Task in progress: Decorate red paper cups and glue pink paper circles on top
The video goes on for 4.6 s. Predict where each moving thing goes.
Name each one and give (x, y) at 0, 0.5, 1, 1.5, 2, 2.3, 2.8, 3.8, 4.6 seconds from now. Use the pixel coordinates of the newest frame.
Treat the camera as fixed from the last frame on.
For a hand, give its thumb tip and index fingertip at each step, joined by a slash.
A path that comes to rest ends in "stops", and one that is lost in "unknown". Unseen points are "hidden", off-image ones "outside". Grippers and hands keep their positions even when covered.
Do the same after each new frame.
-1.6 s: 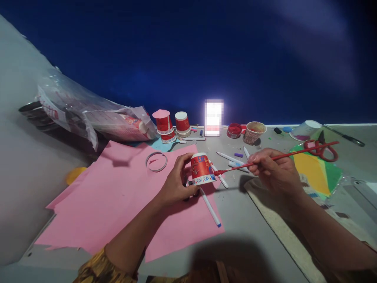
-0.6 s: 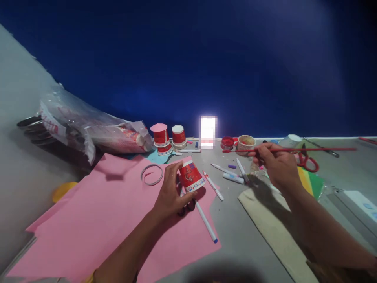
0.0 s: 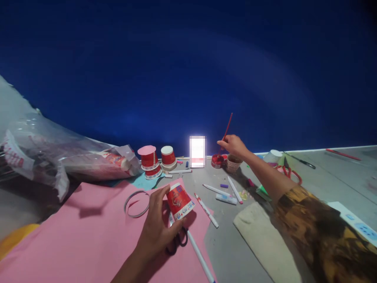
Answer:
red paper cup: (180, 200) (181, 198) (194, 210) (199, 209) (190, 218) (189, 215) (175, 203) (197, 183) (197, 183)
long red paintbrush: (225, 135) (240, 156) stops
white marker with blue end: (200, 256) (200, 256) (200, 256) (200, 256) (200, 256) (200, 256) (200, 256) (200, 256) (211, 245)
white marker with red tip: (206, 210) (206, 210) (206, 210) (206, 210) (206, 210) (206, 210) (206, 210) (220, 188) (221, 191)
left hand: (180, 213)/(170, 187) (185, 217)/(171, 186) (193, 228)/(186, 196) (191, 219)/(178, 189) (190, 215)/(181, 195) (194, 218)/(185, 201) (169, 204)/(168, 195) (193, 184)/(188, 168) (186, 277)/(181, 230)
right hand: (218, 142)/(222, 148) (223, 147)/(227, 144) (210, 225)/(203, 188) (203, 225)/(201, 191) (196, 229)/(189, 200) (197, 228)/(190, 200) (208, 221)/(219, 220) (224, 193)/(230, 194) (206, 259)/(210, 248)

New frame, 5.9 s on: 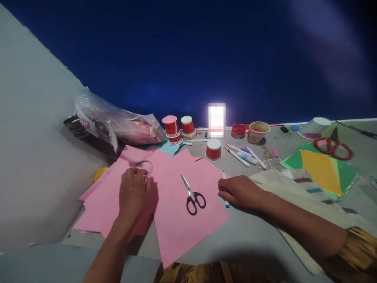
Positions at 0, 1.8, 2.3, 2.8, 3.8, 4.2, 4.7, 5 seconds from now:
small black scissors: (193, 197) hidden hidden hidden (216, 193) (240, 184) (238, 184) (275, 169)
white marker with blue end: (226, 190) (234, 203) stops
metal bangle ring: (143, 168) (152, 167) stops

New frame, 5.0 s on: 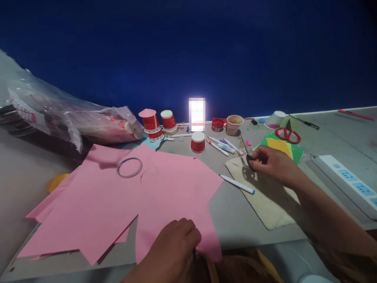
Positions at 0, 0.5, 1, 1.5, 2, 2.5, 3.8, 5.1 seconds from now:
white marker with blue end: (237, 184) (230, 180) (215, 175) (224, 172) (215, 176) (211, 183) (217, 169) (215, 206)
metal bangle ring: (130, 167) (130, 167) (130, 167) (130, 167) (130, 167) (130, 167) (205, 177) (205, 179)
pink paper sheet: (175, 204) (179, 207) (203, 213) (200, 209) stops
loose pile of pink paper: (88, 204) (88, 204) (88, 204) (88, 204) (88, 204) (88, 204) (88, 204) (98, 197)
left hand: (184, 255)/(192, 252) (192, 254)/(198, 255) outside/(227, 238) (227, 269)/(227, 228) (198, 146)/(192, 128) unknown
right hand: (248, 163)/(252, 162) (233, 187)/(238, 187) (217, 183)/(224, 184) (218, 177)/(226, 177) (212, 185)/(216, 182) (215, 193)/(217, 191) (214, 176)/(219, 179) (219, 212)/(216, 209)

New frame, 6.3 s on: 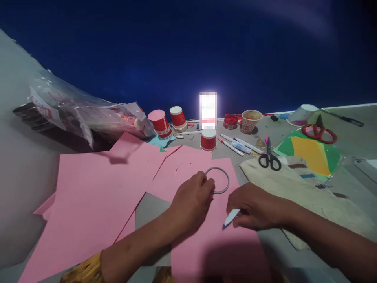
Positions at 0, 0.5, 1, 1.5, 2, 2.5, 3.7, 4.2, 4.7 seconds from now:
white marker with blue end: (232, 217) (231, 217) (236, 218) (235, 220) (235, 215) (237, 175) (226, 184) (225, 184) (223, 183)
metal bangle ring: (216, 180) (214, 179) (214, 177) (214, 176) (214, 175) stops
left hand: (207, 196)/(211, 194) (202, 198)/(207, 202) (206, 202)/(210, 202) (208, 202)/(210, 197) (209, 199)/(213, 189) (204, 194)/(210, 194) (207, 205)/(210, 203) (206, 201)/(212, 191) (205, 203)/(211, 189)
right hand: (231, 224)/(232, 222) (233, 223)/(224, 225) (239, 217)/(232, 226) (242, 217)/(238, 222) (232, 212)/(232, 222) (224, 183)/(227, 185) (221, 180)/(220, 185) (221, 178)/(217, 184) (220, 177)/(217, 183)

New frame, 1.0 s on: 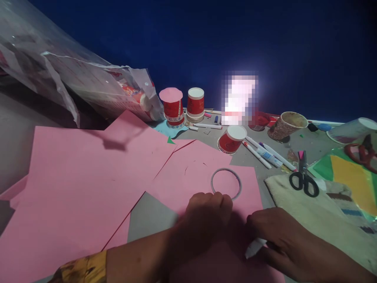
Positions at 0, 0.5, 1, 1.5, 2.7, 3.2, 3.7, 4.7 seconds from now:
white marker with blue end: (255, 248) (253, 249) (256, 246) (266, 194) (244, 200) (243, 198) (241, 197) (253, 171)
left hand: (215, 213)/(221, 215) (216, 213)/(220, 208) (219, 211)/(225, 200) (216, 206)/(223, 207) (217, 219)/(221, 217) (216, 214)/(224, 202) (213, 213)/(223, 199) (210, 209)/(220, 202)
right hand: (259, 247)/(249, 256) (262, 247)/(256, 252) (254, 241)/(251, 253) (246, 200)/(247, 202) (240, 193)/(235, 197) (240, 191)/(233, 195) (239, 189)/(232, 194) (256, 177)/(249, 169)

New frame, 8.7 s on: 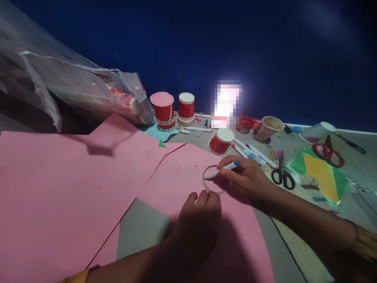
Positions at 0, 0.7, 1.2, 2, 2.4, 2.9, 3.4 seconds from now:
white marker with blue end: (223, 170) (231, 172) (227, 174) (237, 165) (244, 170) (253, 166) hidden
metal bangle ring: (215, 179) (215, 180) (215, 179) (216, 179) (216, 180) (179, 162) (196, 172)
left hand: (207, 212)/(212, 201) (205, 214)/(211, 212) (205, 211)/(213, 211) (207, 211)/(213, 209) (207, 197)/(213, 201) (176, 179)/(178, 184) (189, 188)/(192, 196)
right hand: (218, 170)/(217, 171) (226, 171)/(228, 173) (218, 173)/(228, 178) (233, 165)/(231, 167) (241, 170)/(236, 172) (249, 172)/(241, 170) unknown

